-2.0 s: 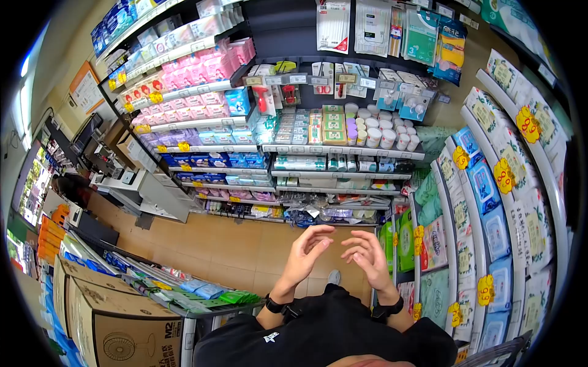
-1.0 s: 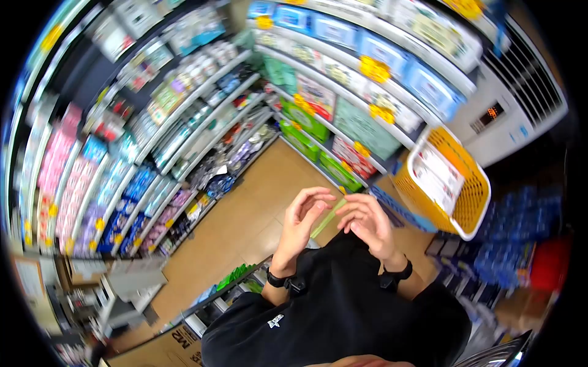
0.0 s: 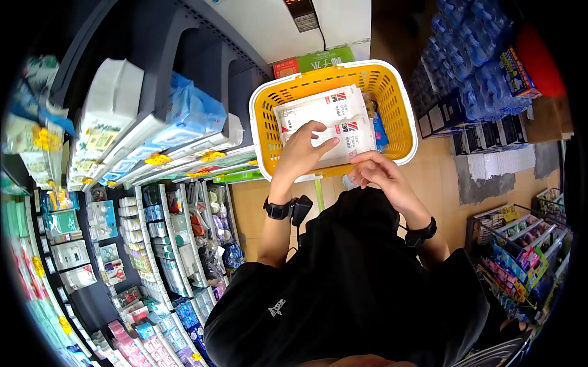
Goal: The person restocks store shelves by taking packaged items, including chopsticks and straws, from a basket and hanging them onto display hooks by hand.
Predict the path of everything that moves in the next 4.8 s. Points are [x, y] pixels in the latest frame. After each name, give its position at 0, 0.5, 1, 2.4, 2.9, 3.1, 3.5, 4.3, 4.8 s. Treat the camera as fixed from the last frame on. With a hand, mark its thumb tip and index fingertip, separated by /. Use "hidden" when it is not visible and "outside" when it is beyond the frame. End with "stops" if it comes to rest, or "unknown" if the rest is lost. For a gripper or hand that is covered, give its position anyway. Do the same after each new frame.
white bent straw packs: [331, 144] [331, 144] [329, 140] [301, 129] [226, 221] [206, 262] [194, 297] [140, 277] [124, 263]
left hand: [335, 140]/[324, 130] [335, 144]/[324, 116] [329, 140]/[321, 122] [273, 150]/[271, 139] [215, 250]/[210, 241] [203, 289]/[199, 282] [196, 321]/[193, 316] [159, 294]/[158, 292] [145, 280]/[146, 279]
right hand: [364, 169]/[354, 163] [370, 153]/[359, 149] [366, 144]/[356, 141] [326, 163]/[320, 146] [255, 229]/[250, 224] [231, 268]/[227, 262] [229, 304]/[224, 298] [159, 277]/[157, 274] [139, 263]/[138, 260]

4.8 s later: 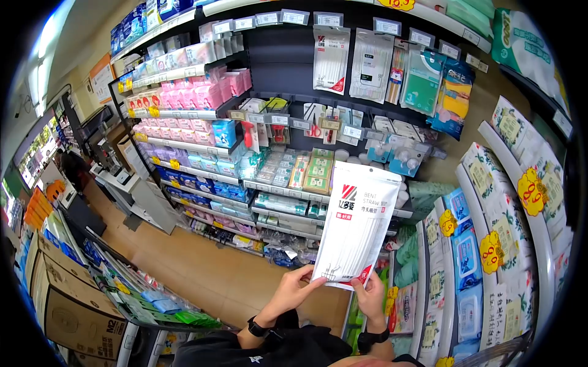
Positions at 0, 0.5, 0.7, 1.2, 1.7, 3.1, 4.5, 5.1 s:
white bent straw packs: [356, 225] [342, 135] [336, 105] [333, 73] [332, 70] [330, 71] [336, 73] [336, 72]
left hand: [324, 280]/[321, 272] [317, 187]/[310, 171] [315, 154]/[307, 137] [313, 110]/[308, 99] [311, 110]/[306, 97] [296, 66]/[298, 60] [296, 24]/[313, 20] [296, 25]/[310, 21]
right hand: [353, 279]/[355, 270] [347, 189]/[348, 180] [342, 152]/[345, 143] [338, 110]/[341, 103] [336, 108]/[339, 100] [338, 104]/[340, 97] stops

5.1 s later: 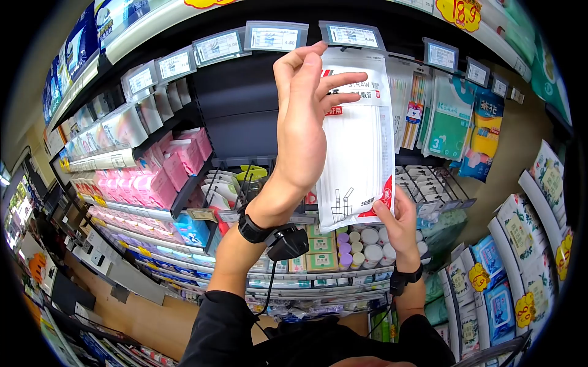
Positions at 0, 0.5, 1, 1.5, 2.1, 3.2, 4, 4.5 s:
white bent straw packs: [356, 138] [340, 119] [328, 106] [332, 114] stops
left hand: [301, 60]/[327, 45] [300, 107]/[329, 104] [293, 217]/[315, 217] [315, 272]/[327, 268] outside/[346, 355] unknown
right hand: [375, 202]/[373, 187] [363, 166]/[359, 158] [345, 156]/[350, 147] [371, 255]/[366, 227] [380, 360]/[375, 344] unknown

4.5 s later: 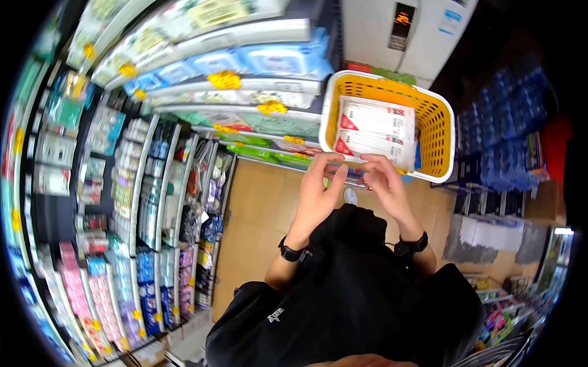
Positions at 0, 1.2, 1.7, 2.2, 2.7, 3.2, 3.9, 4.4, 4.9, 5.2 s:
white bent straw packs: [377, 117] [377, 117] [382, 116] [399, 113] [420, 106] [352, 138] [184, 249] [156, 253] [123, 241] [114, 219]
left hand: [345, 168]/[342, 158] [381, 116]/[377, 99] [382, 116]/[379, 102] [393, 107]/[388, 97] [402, 102]/[399, 96] [322, 142]/[312, 147] [179, 276]/[178, 278] [178, 284]/[168, 274] [140, 264]/[134, 259] [129, 241]/[125, 237]
right hand: [366, 176]/[363, 158] [402, 134]/[396, 136] [404, 136]/[398, 137] [414, 137]/[413, 135] [433, 126]/[435, 119] [382, 142]/[380, 134] [224, 261]/[216, 250] [185, 261]/[181, 255] [148, 245]/[144, 239] [138, 223]/[133, 218]

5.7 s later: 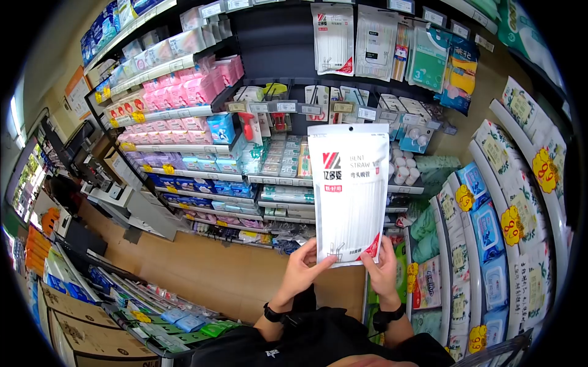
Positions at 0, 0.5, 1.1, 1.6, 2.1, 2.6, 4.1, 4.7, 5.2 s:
white bent straw packs: [350, 195] [348, 106] [338, 54] [338, 46] [336, 44] [332, 40] [340, 52] stops
left hand: [335, 259]/[332, 240] [333, 165]/[331, 152] [328, 99]/[329, 90] [328, 90]/[328, 80] [330, 89]/[327, 79] [312, 98]/[302, 82] [325, 227]/[326, 211] [312, 282]/[315, 263] [284, 343]/[291, 323]
right hand: [363, 255]/[371, 234] [363, 163]/[378, 139] [355, 98]/[366, 80] [354, 89]/[365, 72] [353, 83]/[362, 66] [347, 68]/[353, 55] [362, 236]/[362, 210] [363, 306]/[371, 270] outside/[348, 345]

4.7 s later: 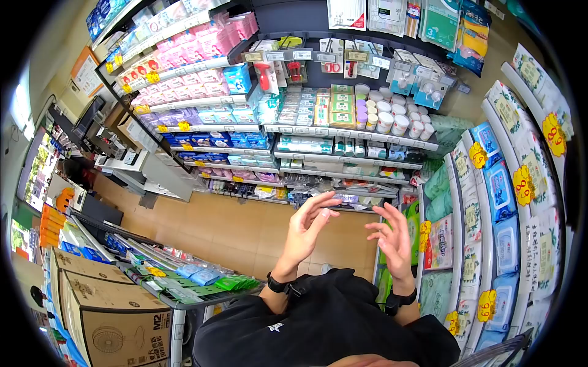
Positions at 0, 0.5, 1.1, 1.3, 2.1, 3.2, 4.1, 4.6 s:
left hand: [329, 212]/[332, 193] [299, 277]/[307, 256] [360, 353]/[374, 338] outside/[398, 362] outside outside outside outside
right hand: [380, 240]/[388, 203] [349, 320]/[365, 283] outside outside outside outside outside outside

